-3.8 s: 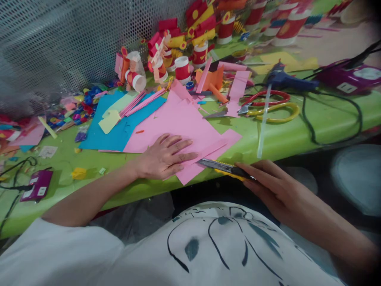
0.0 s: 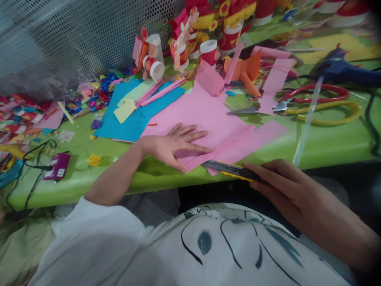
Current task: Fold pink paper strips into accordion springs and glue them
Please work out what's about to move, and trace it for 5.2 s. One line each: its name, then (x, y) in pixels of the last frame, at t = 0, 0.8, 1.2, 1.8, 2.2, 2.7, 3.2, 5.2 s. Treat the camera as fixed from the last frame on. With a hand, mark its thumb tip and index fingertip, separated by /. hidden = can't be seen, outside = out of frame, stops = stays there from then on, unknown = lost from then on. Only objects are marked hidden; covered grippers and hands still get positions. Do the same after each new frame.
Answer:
yellow and black utility knife: (235, 171) (231, 172) (228, 172) (228, 173) (224, 174) (221, 176) (217, 181) (200, 111)
narrow pink paper strip: (220, 148) (220, 148) (220, 148) (220, 148) (220, 148) (220, 148) (220, 148) (202, 142)
left hand: (187, 175)/(210, 152) (186, 177)/(210, 151) (186, 176)/(210, 151) (185, 177)/(210, 151) (186, 176)/(210, 151) (186, 177)/(210, 151) (185, 177)/(210, 151) (166, 136)/(172, 136)
right hand: (254, 184)/(243, 165) (249, 185)/(238, 164) (245, 186)/(234, 165) (245, 185)/(235, 164) (243, 187)/(231, 167) (239, 188)/(228, 168) (243, 193)/(229, 173) (211, 105)/(204, 105)

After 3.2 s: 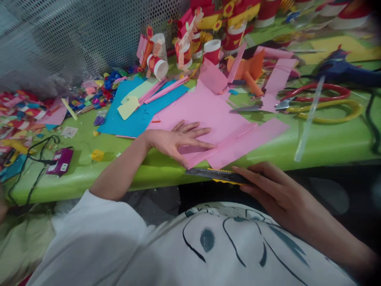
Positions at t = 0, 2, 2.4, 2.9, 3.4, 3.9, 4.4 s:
yellow and black utility knife: (220, 176) (203, 110) (224, 99) outside (280, 131) (273, 100) (265, 116)
narrow pink paper strip: (222, 145) (205, 141) (213, 136) (214, 141) stops
left hand: (188, 172)/(213, 147) (170, 131)/(175, 133) (183, 134)/(194, 132) (187, 134)/(191, 134) stops
right hand: (246, 188)/(233, 168) (214, 103)/(208, 102) (244, 89)/(232, 89) outside (305, 136)/(300, 127) (296, 106)/(298, 99) (288, 115)/(291, 109)

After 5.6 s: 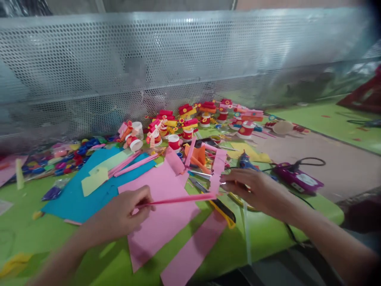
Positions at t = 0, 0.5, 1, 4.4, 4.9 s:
narrow pink paper strip: (177, 200) (163, 168) (175, 180) (183, 186) (165, 179)
left hand: (154, 205)/(150, 210) (162, 186)/(162, 189) (170, 195)/(168, 198) (170, 197)/(170, 209) (164, 188)/(175, 196)
right hand: (225, 181)/(220, 182) (273, 135)/(268, 139) (237, 144)/(237, 142) (201, 145)/(202, 143) (191, 147)/(189, 141)

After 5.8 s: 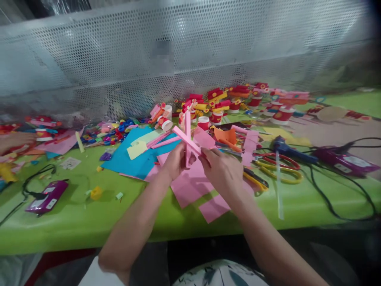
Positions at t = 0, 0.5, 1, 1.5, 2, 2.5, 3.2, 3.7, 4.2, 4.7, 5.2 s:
narrow pink paper strip: (188, 137) (180, 130) (192, 128) (187, 134) (182, 134) (182, 134) (144, 122) (180, 132) (195, 124) (207, 119) (199, 123)
narrow pink paper strip: (187, 141) (173, 138) (184, 146) (180, 143) (183, 141) (181, 142) (189, 135) (195, 147) (184, 148) (204, 134) (178, 141)
left hand: (190, 140)/(196, 151) (188, 138)/(193, 140) (197, 145)/(202, 148) (196, 153)/(204, 151) (195, 144)/(202, 146) (196, 145)/(204, 148) (165, 131)/(176, 130) (199, 145)/(208, 144) (197, 143)/(190, 135) (185, 138)/(187, 146) (201, 147)/(202, 152)
right hand: (203, 155)/(201, 149) (203, 157)/(203, 147) (211, 153)/(209, 152) (214, 151)/(209, 151) (211, 149)/(209, 157) (211, 151)/(210, 157) (213, 148)/(213, 151) (207, 153)/(206, 159) (204, 155)/(205, 160) (210, 151)/(212, 156) (207, 153)/(207, 155)

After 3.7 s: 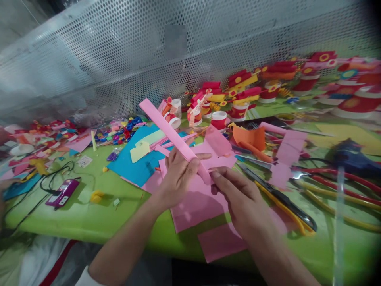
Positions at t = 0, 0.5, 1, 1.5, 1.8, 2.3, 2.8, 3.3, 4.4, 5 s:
narrow pink paper strip: (175, 140) (196, 128) (212, 122) (200, 128) (206, 123) (237, 120) (224, 127) (215, 131) (207, 134) (207, 129)
narrow pink paper strip: (193, 160) (180, 160) (207, 143) (170, 152) (165, 161) (166, 161) (159, 163) (163, 162) (161, 164) (158, 167)
left hand: (199, 160)/(213, 157) (195, 157)/(188, 144) (183, 147)/(188, 154) (201, 161)/(204, 168) (202, 162)/(202, 166) (205, 164)/(201, 168) (206, 164)/(200, 170) (209, 170)/(206, 167) (207, 168)/(204, 164) (207, 167)/(204, 163)
right hand: (209, 170)/(209, 178) (205, 174)/(207, 178) (212, 169)/(218, 174) (207, 172)/(210, 173) (212, 169)/(215, 162) (219, 167)/(219, 165) (215, 169)/(215, 166) (212, 170)/(210, 168) (212, 169)/(211, 165) (210, 167)/(211, 163)

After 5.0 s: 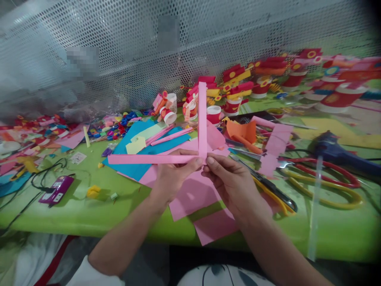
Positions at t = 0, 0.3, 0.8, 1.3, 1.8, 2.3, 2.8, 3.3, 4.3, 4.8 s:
narrow pink paper strip: (202, 122) (207, 117) (210, 116) (209, 116) (210, 115) (208, 118) (284, 167) (223, 225) (205, 205) (213, 204)
narrow pink paper strip: (155, 160) (152, 162) (160, 155) (156, 157) (159, 156) (155, 161) (157, 160) (158, 161) (148, 181) (150, 188)
left hand: (202, 158)/(200, 155) (204, 159)/(201, 156) (201, 156)/(201, 158) (202, 156)/(202, 159) (202, 157)/(202, 159) (201, 158)/(200, 160) (201, 157)/(202, 159) (201, 157)/(201, 159) (202, 155)/(204, 157) (206, 158)/(208, 159)

